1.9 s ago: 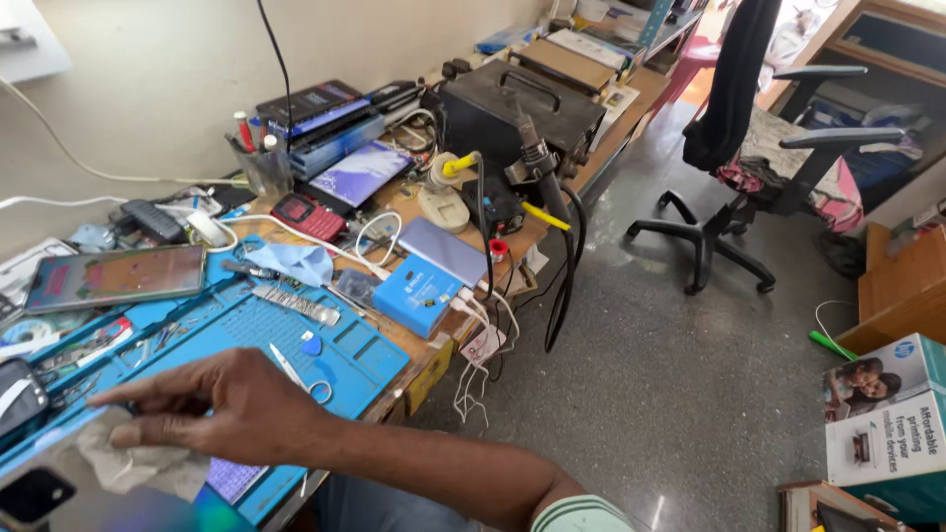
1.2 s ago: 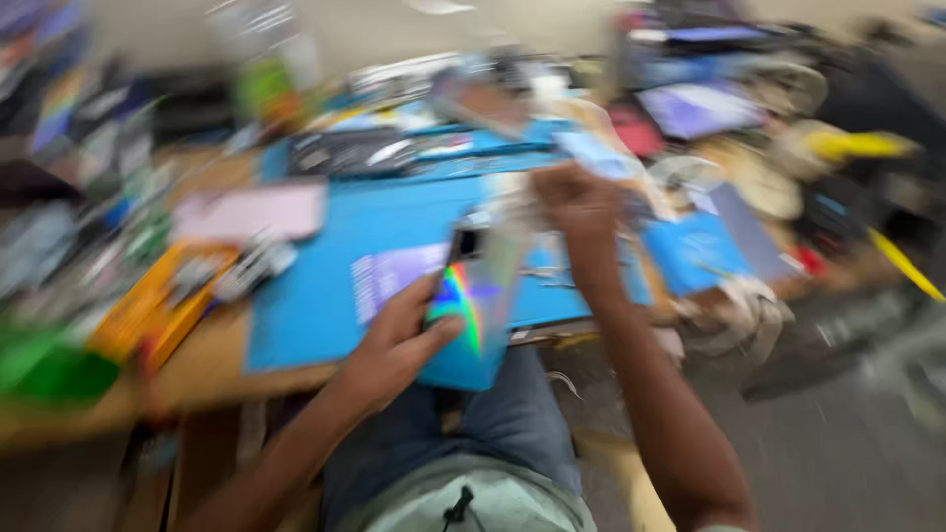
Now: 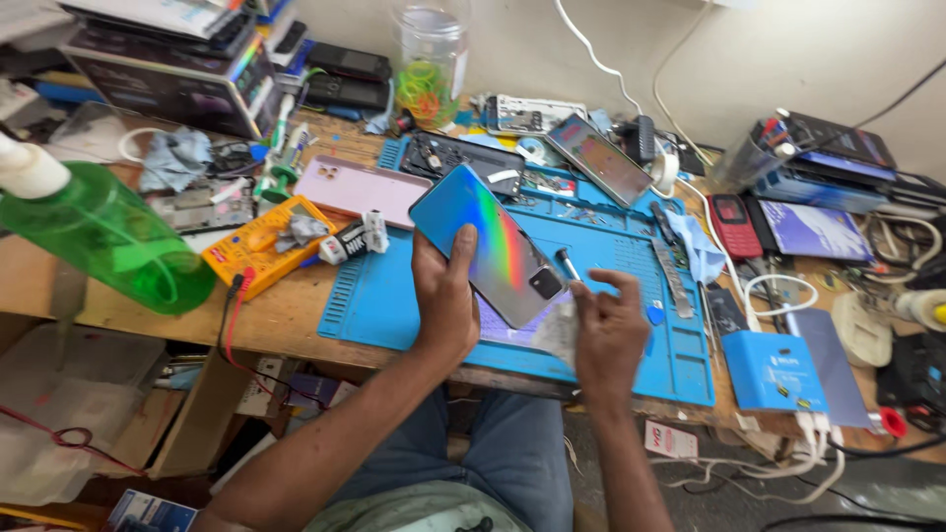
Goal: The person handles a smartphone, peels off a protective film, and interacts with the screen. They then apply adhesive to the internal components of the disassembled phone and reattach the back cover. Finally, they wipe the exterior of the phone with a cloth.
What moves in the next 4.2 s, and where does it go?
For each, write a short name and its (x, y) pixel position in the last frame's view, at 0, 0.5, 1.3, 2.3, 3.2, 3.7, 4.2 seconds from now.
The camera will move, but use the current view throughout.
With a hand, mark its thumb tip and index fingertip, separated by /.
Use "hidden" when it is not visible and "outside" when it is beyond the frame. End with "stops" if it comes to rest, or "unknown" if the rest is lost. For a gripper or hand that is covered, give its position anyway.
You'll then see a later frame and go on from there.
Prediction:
iridescent blue smartphone: (486, 247) (502, 269) (509, 277) (534, 280) (539, 265) (500, 229) (500, 226)
crumpled white wiping cloth: (559, 328) (540, 306) (555, 297) (569, 299) (569, 299) (552, 303) (592, 277)
left hand: (470, 236)/(456, 214) (502, 245)/(498, 224) (507, 251)/(502, 224) (512, 235)/(533, 228) (523, 211)/(543, 207) (495, 227)/(505, 223) (496, 228)/(504, 222)
right hand: (576, 285)/(591, 281) (535, 294)/(538, 285) (557, 313)/(576, 272) (580, 279)/(584, 251) (566, 257)/(580, 252) (548, 308)/(550, 281) (506, 298)/(514, 282)

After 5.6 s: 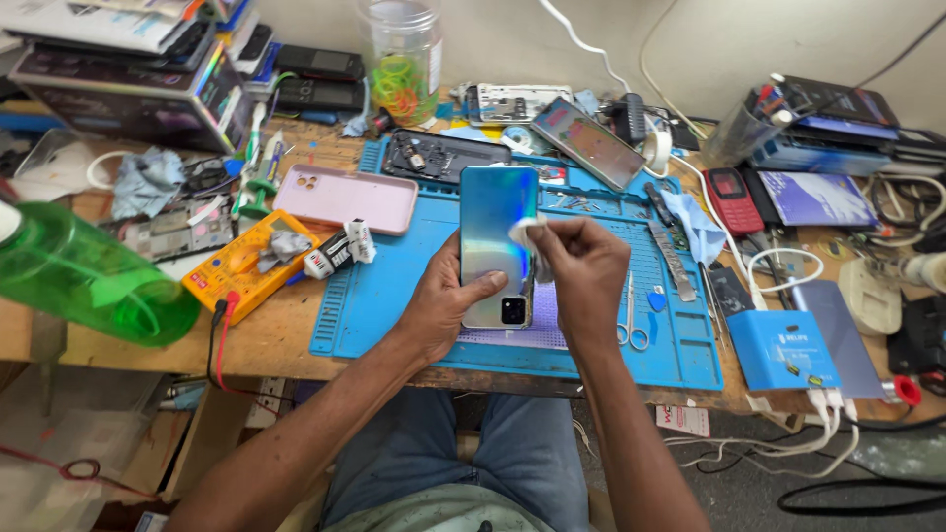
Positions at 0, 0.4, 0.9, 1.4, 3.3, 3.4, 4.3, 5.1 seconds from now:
iridescent blue smartphone: (497, 247) (497, 241) (499, 250) (514, 258) hidden hidden (512, 281) (493, 238)
crumpled white wiping cloth: (531, 245) (545, 249) (592, 299) (549, 275) hidden hidden (510, 327) (510, 327)
left hand: (505, 275)/(500, 232) (505, 272)/(501, 234) (506, 278)/(504, 237) (516, 290)/(516, 244) unknown
right hand: (534, 228)/(537, 229) (538, 284)/(542, 287) (624, 286)/(624, 274) (549, 252)/(558, 238) (577, 313)/(578, 304) (584, 308)/(585, 297) (588, 274)/(593, 240) (549, 286)/(552, 264)

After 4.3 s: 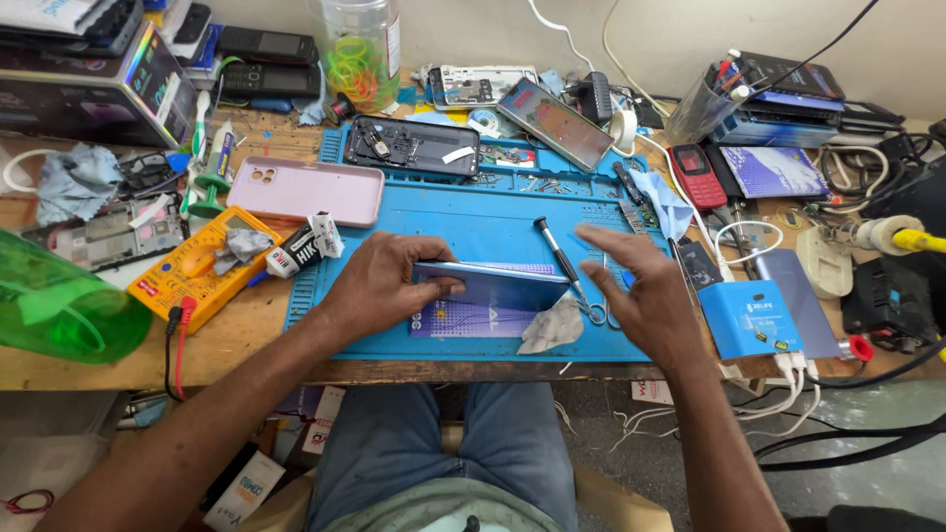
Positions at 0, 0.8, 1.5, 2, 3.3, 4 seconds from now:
iridescent blue smartphone: (495, 284) (473, 242) (471, 259) (480, 265) (456, 281) (428, 277)
left hand: (460, 293)/(449, 273) (439, 259)/(388, 195) (453, 252)/(458, 210) (441, 243)/(464, 221) (445, 301)/(444, 286) (416, 289)/(422, 264)
right hand: (573, 271)/(575, 236) (535, 287)/(537, 267) (503, 306)/(500, 286) (507, 321)/(505, 307) (406, 56)/(398, 72) outside

